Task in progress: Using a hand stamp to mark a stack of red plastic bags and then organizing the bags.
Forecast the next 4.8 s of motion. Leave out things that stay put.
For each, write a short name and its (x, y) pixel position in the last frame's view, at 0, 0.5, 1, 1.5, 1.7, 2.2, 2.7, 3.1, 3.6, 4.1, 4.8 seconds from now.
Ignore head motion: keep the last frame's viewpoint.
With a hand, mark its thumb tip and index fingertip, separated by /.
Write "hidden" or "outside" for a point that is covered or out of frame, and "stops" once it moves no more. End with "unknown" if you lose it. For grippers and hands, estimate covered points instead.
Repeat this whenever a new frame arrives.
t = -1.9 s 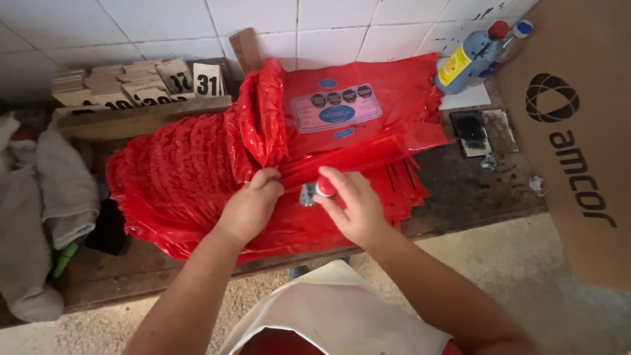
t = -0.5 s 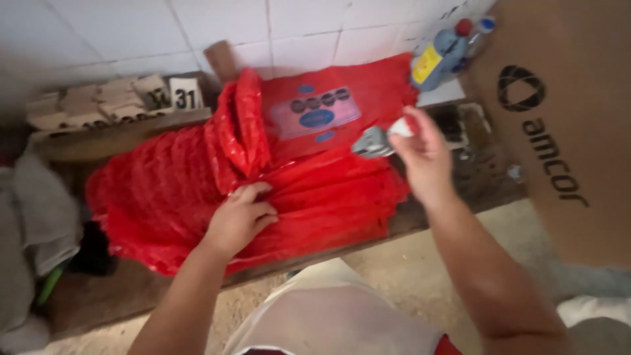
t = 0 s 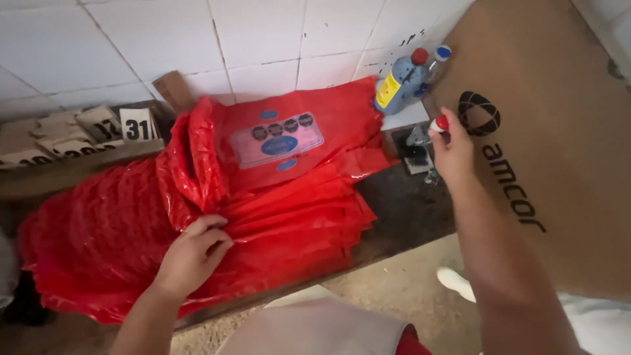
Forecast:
hand stamp with red and white handle: (427, 132) (421, 126) (290, 227) (249, 230) (271, 208) (278, 201) (290, 191) (304, 203) (252, 232) (301, 194) (257, 223)
left hand: (229, 244)/(228, 242) (230, 242)/(229, 234) (224, 232)/(224, 227) (222, 228)/(223, 222) (222, 228)/(224, 223) (236, 248)/(237, 231) (238, 257)/(234, 243) (233, 244)/(233, 241) (232, 251)/(231, 241) (237, 251)/(232, 246) (224, 242)/(224, 230)
right hand: (431, 131)/(442, 109) (424, 121)/(436, 101) (293, 227)/(293, 194) (251, 236)/(244, 213) (279, 210)/(282, 178) (290, 180)/(278, 168) (302, 170)/(298, 155) (311, 195)/(314, 166) (253, 235)/(247, 213) (312, 187)/(316, 159) (252, 223)/(251, 197)

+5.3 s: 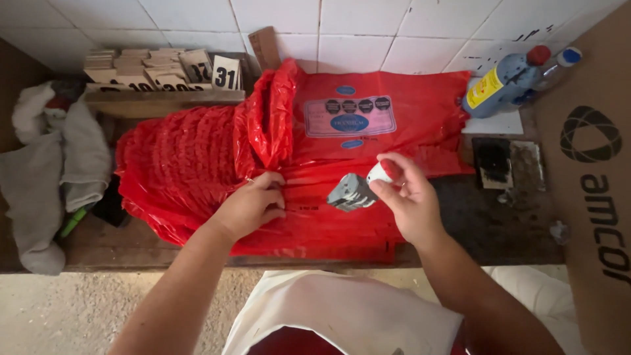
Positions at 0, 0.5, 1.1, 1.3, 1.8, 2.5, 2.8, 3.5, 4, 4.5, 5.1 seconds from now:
hand stamp with red and white handle: (361, 186) (303, 205) (486, 127) (525, 139) (513, 141) (406, 181) (336, 213) (315, 191) (335, 176) (346, 179) (313, 209)
left hand: (284, 215)/(281, 205) (280, 204)/(280, 193) (267, 206)/(280, 209) (263, 208)/(277, 210) (266, 209)/(279, 208) (282, 206)/(278, 201) (281, 198)/(279, 196) (279, 193)/(278, 191) (283, 216)/(286, 211) (276, 222)/(280, 206) (274, 199)/(278, 195)
right hand: (374, 183)/(385, 155) (302, 210)/(301, 188) (492, 133)/(520, 108) (533, 138)/(561, 113) (524, 142)/(539, 118) (422, 168)/(430, 146) (336, 213)/(342, 183) (321, 195)/(330, 169) (356, 159)/(349, 153) (367, 167)/(374, 152) (317, 215)/(329, 188)

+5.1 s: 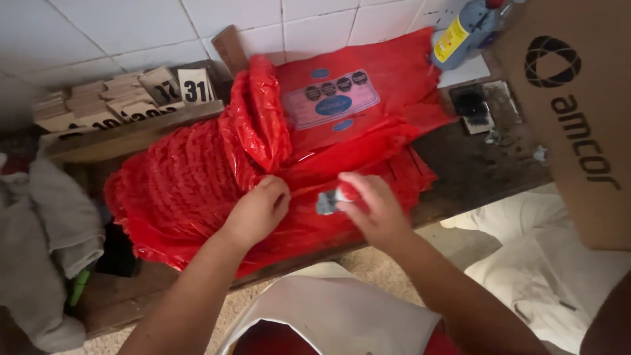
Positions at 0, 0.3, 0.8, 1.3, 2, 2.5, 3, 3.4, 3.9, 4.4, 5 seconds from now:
hand stamp with red and white handle: (335, 199) (318, 189) (353, 195) (328, 179) (309, 207) (362, 166) (323, 206) (307, 189) (507, 99) (489, 91) (438, 124)
stack of red plastic bags: (286, 177) (286, 178) (285, 176) (285, 176) (284, 177) (284, 176) (281, 177) (282, 179) (279, 179) (281, 179) (272, 182)
left hand: (286, 200)/(288, 195) (292, 222)/(292, 212) (287, 201)/(286, 199) (292, 226)/(290, 211) (283, 200)/(281, 194) (286, 225)/(282, 215) (278, 203)/(277, 201) (274, 209)/(279, 207) (288, 233)/(286, 219) (279, 220)/(282, 222) (269, 198)/(269, 195)
right hand: (340, 204)/(344, 175) (317, 192)/(316, 167) (362, 193)/(369, 163) (336, 177)/(342, 149) (311, 214)/(312, 190) (378, 161)/(387, 134) (327, 209)/(332, 180) (312, 184)/(312, 156) (517, 98)/(538, 75) (501, 89)/(507, 65) (460, 113)/(467, 92)

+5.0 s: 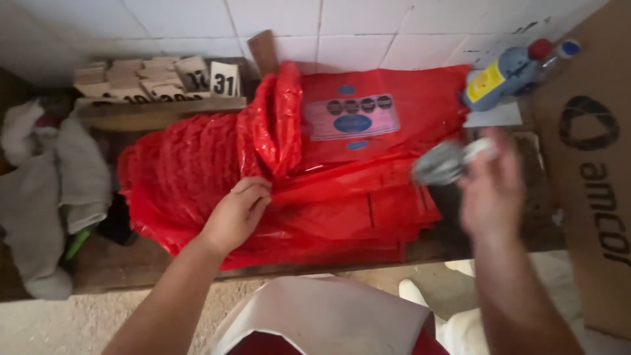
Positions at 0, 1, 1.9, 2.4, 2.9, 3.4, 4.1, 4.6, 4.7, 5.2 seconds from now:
hand stamp with red and white handle: (451, 161) (326, 192) (375, 194) (317, 210) (380, 193) (307, 214) (366, 206) (314, 202) (332, 188) (530, 135)
left hand: (268, 198)/(269, 196) (261, 198)/(270, 195) (282, 210)/(281, 205) (280, 210)/(284, 208) (288, 224)/(288, 217) (279, 204)/(284, 202) (284, 212)/(282, 206) (275, 209)/(281, 212) (276, 212)/(282, 214) (283, 239)/(285, 224)
right hand: (475, 155)/(486, 135) (341, 180)/(346, 162) (397, 187)/(405, 159) (317, 215)/(322, 192) (395, 194)/(411, 167) (311, 220)/(316, 196) (379, 203)/(389, 176) (314, 202)/(316, 177) (345, 182)/(352, 156) (545, 135)/(564, 112)

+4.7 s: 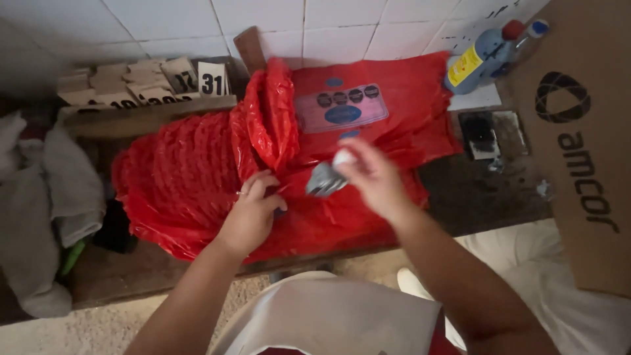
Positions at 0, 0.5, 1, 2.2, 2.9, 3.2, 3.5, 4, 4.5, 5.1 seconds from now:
hand stamp with red and white handle: (330, 175) (511, 111) (494, 115) (302, 204) (326, 172) (348, 174) (375, 205) (302, 211) (365, 185) (322, 200)
left hand: (275, 204)/(281, 205) (285, 229)/(286, 214) (283, 224)/(288, 216) (277, 193)/(278, 191) (300, 238)/(300, 228) (280, 228)/(280, 218) (274, 205)/(276, 198) (266, 213)/(275, 212) (278, 224)/(277, 218) (270, 194)/(268, 196)
right hand: (342, 167)/(347, 141) (525, 109)/(540, 86) (507, 114)/(517, 92) (303, 212)/(303, 188) (343, 153)/(327, 142) (372, 157)/(360, 143) (393, 196)/(383, 174) (303, 219)/(305, 194) (383, 179)/(394, 154) (324, 207)/(332, 182)

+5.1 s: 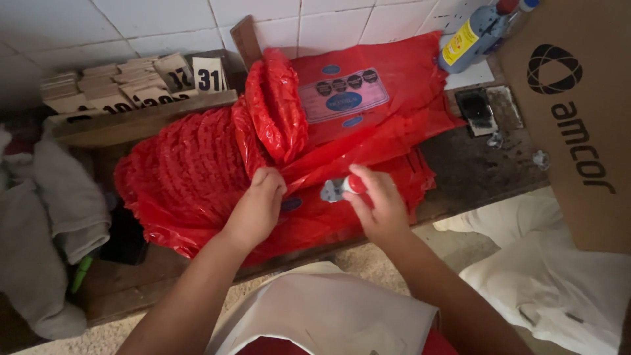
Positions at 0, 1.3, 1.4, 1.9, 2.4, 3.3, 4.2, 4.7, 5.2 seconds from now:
hand stamp with red and white handle: (341, 187) (350, 164) (362, 159) (486, 120) (503, 88) (479, 119) (368, 169) (369, 162) (484, 82)
left hand: (283, 188)/(282, 189) (289, 193)/(287, 188) (287, 193)/(284, 188) (299, 208)/(297, 196) (299, 206)/(296, 205) (297, 198)/(293, 195) (295, 200)/(296, 190) (337, 227)/(337, 211) (324, 230)/(324, 213)
right hand: (344, 195)/(350, 169) (355, 157)/(360, 133) (373, 153)/(379, 129) (500, 123)/(525, 101) (515, 88)/(526, 66) (506, 109)/(508, 96) (384, 164)/(388, 140) (386, 141)/(371, 129) (501, 82)/(515, 58)

